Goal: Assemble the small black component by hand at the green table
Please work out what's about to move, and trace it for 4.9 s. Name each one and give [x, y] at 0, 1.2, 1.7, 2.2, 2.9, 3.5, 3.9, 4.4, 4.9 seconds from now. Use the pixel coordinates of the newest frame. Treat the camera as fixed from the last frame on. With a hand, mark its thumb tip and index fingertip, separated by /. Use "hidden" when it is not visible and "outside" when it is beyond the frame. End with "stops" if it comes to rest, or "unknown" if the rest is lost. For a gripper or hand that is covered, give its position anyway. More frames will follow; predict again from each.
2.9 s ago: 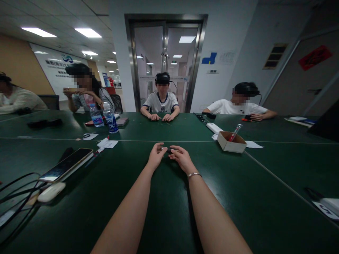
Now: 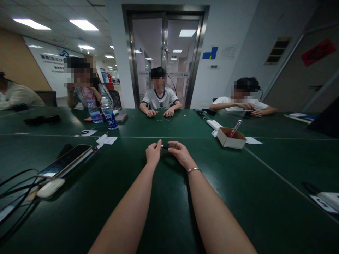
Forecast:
left hand: [161, 140]/[162, 150] [163, 142]/[165, 145] [165, 144]/[165, 141] stops

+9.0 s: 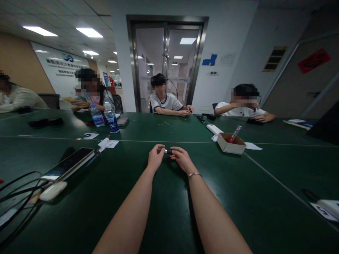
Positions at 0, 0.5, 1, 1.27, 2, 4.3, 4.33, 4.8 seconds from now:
small black USB stick with metal plug: [169, 152] [169, 151] [169, 151] [169, 152] [169, 151] [210, 171] [202, 167] [175, 154]
right hand: [171, 151]/[171, 149] [172, 151]/[172, 148] [172, 151]/[172, 148] [172, 151]/[171, 148] [171, 151]/[171, 148] [204, 176]/[202, 170] [197, 172]/[195, 166] [172, 158]/[172, 154]

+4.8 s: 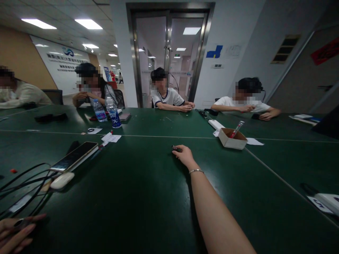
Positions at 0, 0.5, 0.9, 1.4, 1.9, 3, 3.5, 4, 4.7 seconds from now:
small black USB stick with metal plug: [175, 148] [174, 148] [176, 149] [172, 148] [171, 149] [168, 148] [168, 147] [169, 147] [170, 147]
small dark USB stick cap: hidden hidden [171, 147] [164, 149] hidden hidden hidden hidden hidden
right hand: [172, 152]/[172, 148] [172, 152]/[172, 148] [172, 152]/[170, 150] [172, 151]/[171, 145] [172, 149]/[171, 144] [171, 152]/[170, 145] [170, 152]/[170, 144] [171, 147]/[170, 144] [172, 145]/[172, 145]

